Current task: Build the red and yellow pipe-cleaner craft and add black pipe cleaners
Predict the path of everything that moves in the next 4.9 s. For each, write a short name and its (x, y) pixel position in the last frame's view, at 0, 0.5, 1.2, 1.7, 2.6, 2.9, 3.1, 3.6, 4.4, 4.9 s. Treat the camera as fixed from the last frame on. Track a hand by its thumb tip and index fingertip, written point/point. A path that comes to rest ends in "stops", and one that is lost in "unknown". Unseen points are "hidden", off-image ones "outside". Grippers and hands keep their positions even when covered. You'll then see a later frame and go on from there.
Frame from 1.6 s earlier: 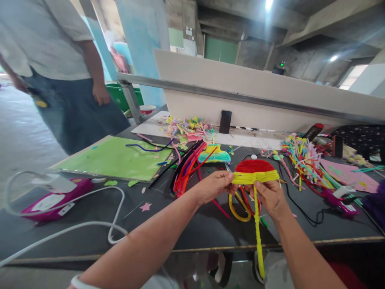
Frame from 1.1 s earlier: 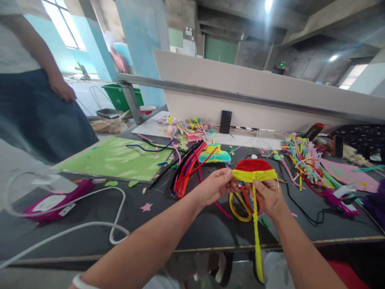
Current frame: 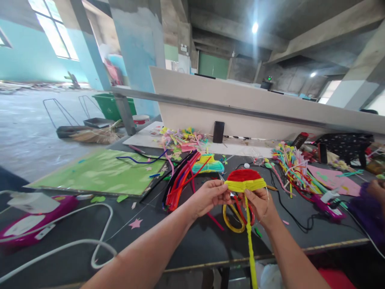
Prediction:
red and yellow pipe-cleaner craft: (245, 183) (243, 183) (241, 184) (240, 186) (232, 185) (232, 186) (233, 188) (232, 185) (233, 190) (233, 189)
left hand: (228, 185)/(229, 192) (228, 187)/(228, 193) (229, 189)/(230, 189) (229, 185)/(228, 190) (231, 192)/(232, 187) (231, 192)/(232, 188) (233, 194)/(233, 190) (232, 195)/(234, 190) (231, 202)/(237, 192) (230, 202)/(235, 190)
right hand: (245, 192)/(242, 192) (244, 193)/(241, 193) (246, 193)/(240, 190) (239, 196)/(234, 192) (233, 198)/(231, 191) (245, 192)/(240, 187) (248, 186)/(244, 184) (246, 187)/(245, 190) (242, 197)/(240, 194) unknown

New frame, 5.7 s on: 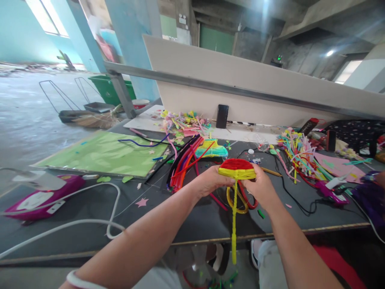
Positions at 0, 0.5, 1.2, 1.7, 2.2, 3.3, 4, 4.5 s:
red and yellow pipe-cleaner craft: (237, 172) (237, 173) (238, 174) (238, 174) (235, 176) (237, 179) (236, 180) (234, 175)
left hand: (235, 183)/(240, 172) (236, 181)/(239, 175) (236, 174)/(237, 172) (232, 167)/(237, 172) (234, 169)/(236, 172) (241, 177)/(240, 172) (234, 169)/(236, 173) (229, 164)/(233, 168)
right hand: (241, 178)/(242, 164) (240, 178)/(240, 169) (241, 173)/(239, 170) (244, 173)/(241, 169) (245, 170)/(241, 166) (244, 172)/(242, 170) (242, 173)/(238, 170) (250, 170)/(244, 174)

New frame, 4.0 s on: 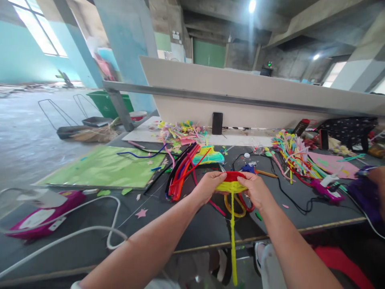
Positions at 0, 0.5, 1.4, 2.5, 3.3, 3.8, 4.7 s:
red and yellow pipe-cleaner craft: (232, 185) (230, 179) (235, 171) stops
left hand: (229, 174)/(232, 177) (224, 169)/(229, 173) (225, 174)/(227, 172) (222, 170)/(221, 173) (217, 166)/(218, 172) stops
right hand: (237, 177)/(233, 175) (244, 174)/(240, 177) (245, 174)/(244, 174) stops

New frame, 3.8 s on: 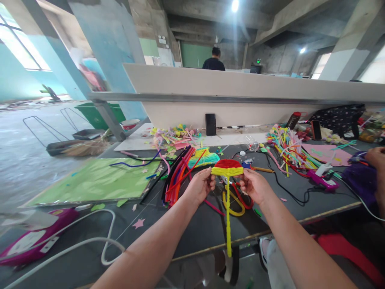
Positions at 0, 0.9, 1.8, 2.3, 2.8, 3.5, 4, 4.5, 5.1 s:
red and yellow pipe-cleaner craft: (227, 170) (227, 171) (217, 174) (227, 171) (233, 177) stops
left hand: (213, 169)/(212, 174) (213, 167)/(212, 174) (215, 171)/(218, 167) (219, 173)/(221, 171) (223, 177)/(225, 177) (224, 179)/(226, 175) (224, 179)/(226, 176) (224, 182)/(226, 175) (224, 184)/(227, 174)
right hand: (243, 170)/(240, 171) (241, 171)/(239, 172) (221, 181)/(217, 184) (227, 180)/(227, 186) (240, 175)/(235, 168) (235, 178)/(233, 172) (235, 177)/(233, 173) (236, 181)/(233, 172) (235, 174)/(233, 170)

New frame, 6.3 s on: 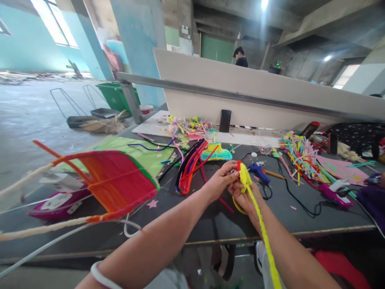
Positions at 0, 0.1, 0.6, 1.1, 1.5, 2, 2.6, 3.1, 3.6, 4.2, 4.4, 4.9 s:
red and yellow pipe-cleaner craft: (244, 176) (244, 177) (237, 179) (238, 183) (237, 182) (237, 182) (237, 183) (229, 186) (225, 185) (233, 188) (234, 186) (229, 182)
pink, orange and green pipe-cleaner craft: (117, 183) (117, 183) (117, 183) (117, 183) (117, 183) (117, 183) (117, 183) (179, 157) (178, 158) (243, 159) (241, 163) (228, 148)
left hand: (240, 174)/(242, 168) (240, 174)/(241, 170) (236, 172)/(233, 172) (169, 148)/(177, 154) (126, 172)/(138, 168) (135, 158)/(135, 158) (239, 175)/(234, 177) (235, 176)/(235, 175) (231, 171)/(231, 173) (219, 155)/(237, 164) (232, 171)/(238, 170) (230, 165)/(231, 162)
right hand: (242, 175)/(238, 172) (239, 175)/(235, 173) (252, 171)/(246, 171) (240, 180)/(239, 176) (239, 180)/(238, 177) (239, 180)/(239, 175) (242, 178)/(242, 175) (199, 147)/(201, 149) (191, 148)/(195, 148) (258, 152)/(257, 149) (254, 153)/(253, 150) (242, 169)/(241, 167)

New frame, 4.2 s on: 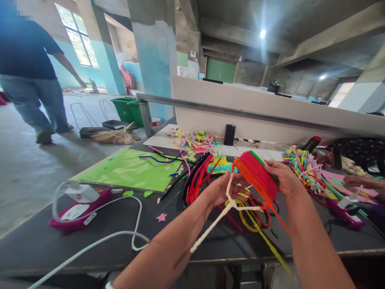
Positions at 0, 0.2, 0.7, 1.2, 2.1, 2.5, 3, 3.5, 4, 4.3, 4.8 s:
red and yellow pipe-cleaner craft: (242, 202) (243, 200) (238, 197) stops
pink, orange and green pipe-cleaner craft: (256, 177) (253, 181) (242, 166) (243, 166) (236, 162) (236, 162) (239, 164) (240, 165) (240, 164) (239, 163) (185, 158)
left hand: (229, 170)/(244, 178) (241, 185)/(245, 185) (238, 179)/(238, 176) (238, 179)/(239, 176) (230, 171)/(231, 170) (231, 172)/(230, 172) (233, 174)/(233, 173) (234, 175)/(234, 174) (234, 176)/(235, 175) (232, 173)/(233, 172) (184, 154)/(190, 153)
right hand: (264, 167)/(262, 164) (260, 168)/(259, 165) (249, 184)/(249, 182) (253, 184)/(250, 184) (266, 181)/(264, 179) (258, 181)/(256, 177) (258, 181)/(256, 181) (259, 182)/(257, 181) (259, 181)/(256, 181) (258, 182)/(256, 183) (247, 212)/(250, 214)

